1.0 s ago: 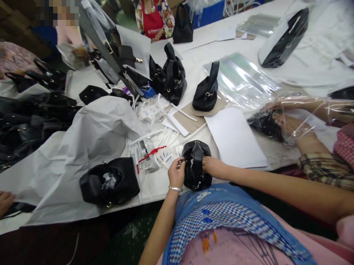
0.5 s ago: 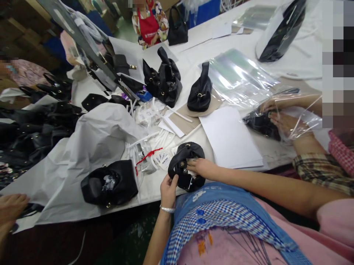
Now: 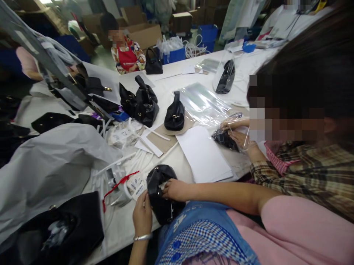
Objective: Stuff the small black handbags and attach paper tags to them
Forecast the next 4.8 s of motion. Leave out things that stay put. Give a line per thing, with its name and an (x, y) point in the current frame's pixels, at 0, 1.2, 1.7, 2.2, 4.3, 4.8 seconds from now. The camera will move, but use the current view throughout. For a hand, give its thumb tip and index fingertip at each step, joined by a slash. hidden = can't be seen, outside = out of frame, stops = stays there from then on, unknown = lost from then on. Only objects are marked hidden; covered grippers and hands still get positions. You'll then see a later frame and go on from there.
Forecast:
small black handbag: (165, 193) (158, 191) (162, 188) (159, 189) (168, 184) (169, 185)
left hand: (150, 197)/(150, 191) (154, 200)/(153, 195) (155, 194)/(156, 192) (154, 197)/(153, 191) (164, 190)/(162, 189) (167, 191)/(164, 191)

